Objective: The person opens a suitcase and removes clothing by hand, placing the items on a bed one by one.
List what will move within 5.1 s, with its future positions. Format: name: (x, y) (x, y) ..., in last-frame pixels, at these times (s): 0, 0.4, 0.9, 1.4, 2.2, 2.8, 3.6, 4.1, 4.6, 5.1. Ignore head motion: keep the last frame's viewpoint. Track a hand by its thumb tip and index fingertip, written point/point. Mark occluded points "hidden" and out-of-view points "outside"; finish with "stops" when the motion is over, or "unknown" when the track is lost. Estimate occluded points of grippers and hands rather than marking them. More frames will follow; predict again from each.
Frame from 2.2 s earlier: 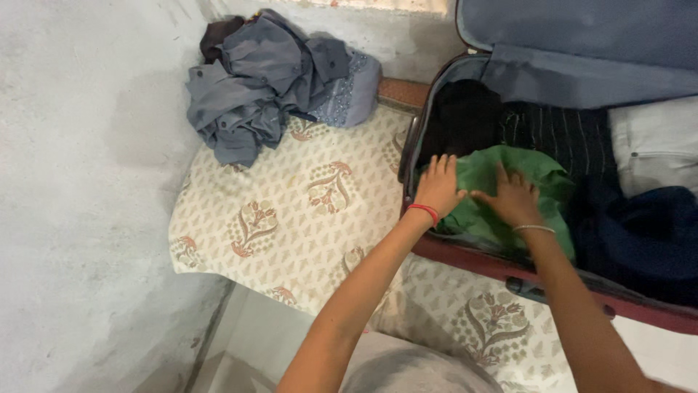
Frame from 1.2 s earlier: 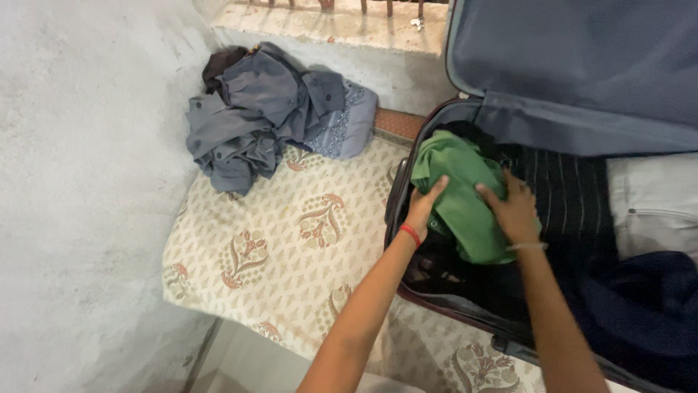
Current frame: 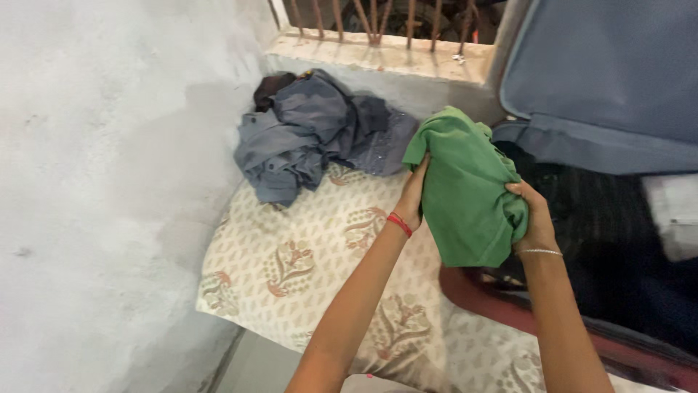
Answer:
green shirt: (467, 188) (372, 185) (337, 165) (347, 175) (344, 172) stops
black pinstriped garment: (594, 213) (594, 213) (594, 213) (594, 213) (594, 213) (594, 213) (594, 213) (594, 213) (594, 213) (573, 217)
left hand: (426, 154)/(434, 153) (345, 166)/(359, 163) (313, 175)/(317, 171) (319, 194)/(317, 184) (341, 194)/(339, 175) (348, 194)/(343, 170) (365, 198)/(366, 162) (434, 202)/(439, 163) (521, 240)/(514, 214) (517, 236)/(508, 216)
right hand: (512, 186)/(499, 176) (417, 179)/(417, 170) (379, 171)/(381, 164) (390, 199)/(392, 189) (356, 212)/(364, 179) (358, 209)/(368, 174) (370, 197)/(378, 160) (440, 193)/(447, 159) (525, 250)/(546, 209) (538, 264)/(551, 223)

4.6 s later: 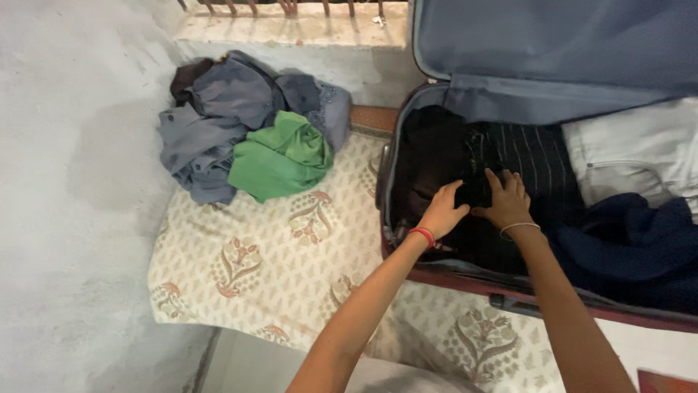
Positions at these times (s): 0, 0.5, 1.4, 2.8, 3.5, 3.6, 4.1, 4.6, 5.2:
black pinstriped garment: (521, 164) (517, 172) (502, 165) (371, 181) (292, 136) (274, 116) (244, 130) stops
left hand: (466, 206)/(458, 180) (464, 202)/(455, 182) (447, 175)/(467, 182) (314, 175)/(338, 168) (245, 141)/(273, 136) (231, 121)/(257, 116) (257, 138)/(235, 121) (273, 151)/(260, 120) (324, 169)/(322, 129)
right hand: (473, 214)/(489, 170) (487, 225)/(496, 183) (520, 185)/(521, 181) (394, 174)/(389, 180) (300, 122)/(295, 128) (283, 102)/(279, 106) (283, 121)/(295, 101) (286, 140)/(294, 116) (336, 158)/(337, 123)

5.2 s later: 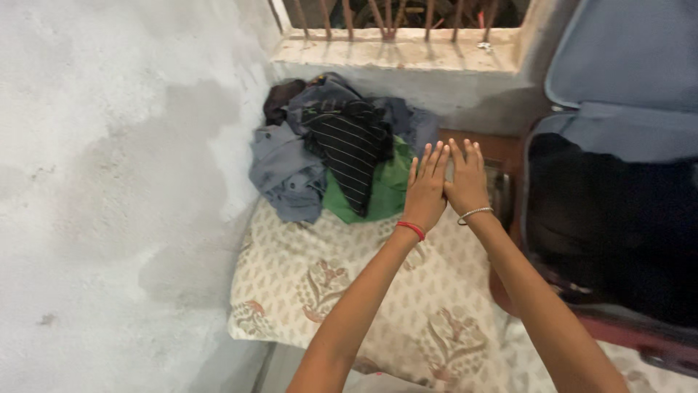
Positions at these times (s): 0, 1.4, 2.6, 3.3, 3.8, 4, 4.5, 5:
black garment with logo: (573, 191) (573, 191) (583, 208) (615, 220) (619, 223) (623, 219) (596, 216) (562, 201)
left hand: (438, 188)/(446, 147) (593, 229)/(584, 194) (529, 201)/(520, 195) (577, 213)/(539, 185) (574, 227)/(563, 225) (559, 218)/(561, 223) (526, 194)/(542, 195) (507, 194)/(523, 194)
right hand: (445, 177)/(452, 141) (612, 214)/(614, 202) (583, 241)/(583, 231) (619, 221)/(600, 224) (621, 214)/(593, 215) (637, 214)/(607, 212) (593, 224)/(573, 222) (589, 188)/(595, 186)

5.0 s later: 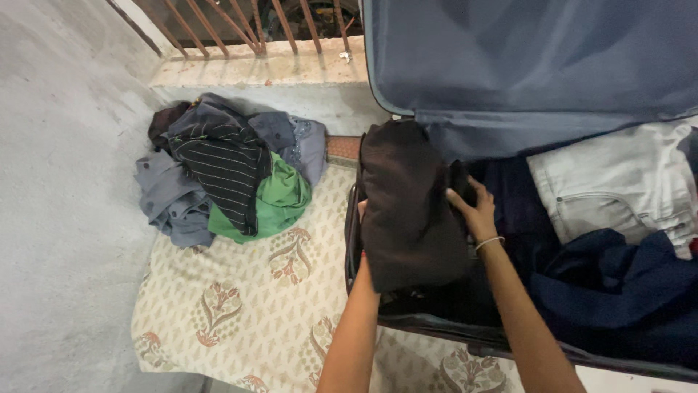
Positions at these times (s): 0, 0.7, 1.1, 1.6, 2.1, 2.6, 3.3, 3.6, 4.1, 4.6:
black garment with logo: (412, 207) (420, 211) (445, 211) (404, 201) (456, 220) (459, 211) (486, 227) (454, 212) (341, 165) (295, 155)
left hand: (383, 201)/(403, 199) (381, 208)/(400, 206) (394, 205)/(411, 203) (384, 208)/(405, 207) (422, 210)/(437, 215) (409, 190)/(436, 194) (451, 202)/(451, 193) (390, 199)/(439, 207) (298, 179)/(323, 173) (269, 165)/(287, 170)
right hand: (447, 190)/(465, 185) (450, 219)/(448, 213) (457, 219)/(452, 215) (457, 243)/(449, 234) (499, 217)/(477, 217) (495, 214)/(475, 209) (513, 233)/(494, 221) (483, 220)/(473, 207) (364, 163)/(350, 163) (306, 186)/(323, 178)

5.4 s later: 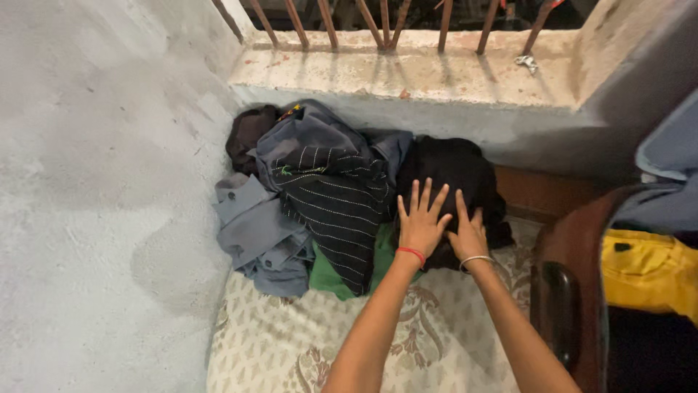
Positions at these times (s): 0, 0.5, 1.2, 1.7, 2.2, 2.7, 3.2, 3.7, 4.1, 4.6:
left hand: (450, 217)/(446, 186) (450, 221)/(447, 189) (532, 269)/(541, 224) (636, 290)/(629, 248) (557, 285)/(550, 258) (611, 296)/(584, 282) (617, 300)/(610, 275) (605, 303)/(593, 274) (609, 303)/(608, 275) (597, 298)/(580, 269)
right hand: (445, 234)/(462, 192) (445, 234)/(462, 196) (530, 238)/(537, 205) (648, 275)/(649, 253) (597, 359)/(577, 331) (666, 297)/(660, 287) outside (683, 297)/(672, 290) outside (680, 324)/(690, 282)

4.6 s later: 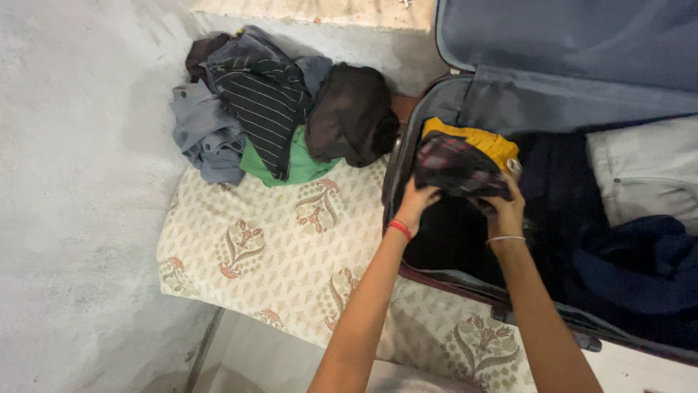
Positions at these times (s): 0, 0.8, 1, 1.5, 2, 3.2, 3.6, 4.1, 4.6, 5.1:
dark plaid garment: (460, 167) (378, 113) (338, 113) (323, 72) (311, 77) (318, 78) stops
left hand: (434, 183)/(430, 167) (354, 135)/(355, 121) (321, 133)/(330, 123) (297, 106)/(290, 86) (310, 106)/(306, 84) (330, 137)/(330, 111) (356, 150)/(359, 125) (424, 172)/(426, 145) (433, 191)/(416, 172) (429, 200)/(416, 179)
right hand: (480, 197)/(491, 169) (406, 138)/(421, 123) (366, 136)/(380, 126) (328, 102)/(354, 97) (315, 103)/(325, 77) (343, 136)/(348, 106) (366, 149)/(368, 118) (435, 167)/(437, 144) (475, 197)/(493, 179) (474, 212)/(494, 209)

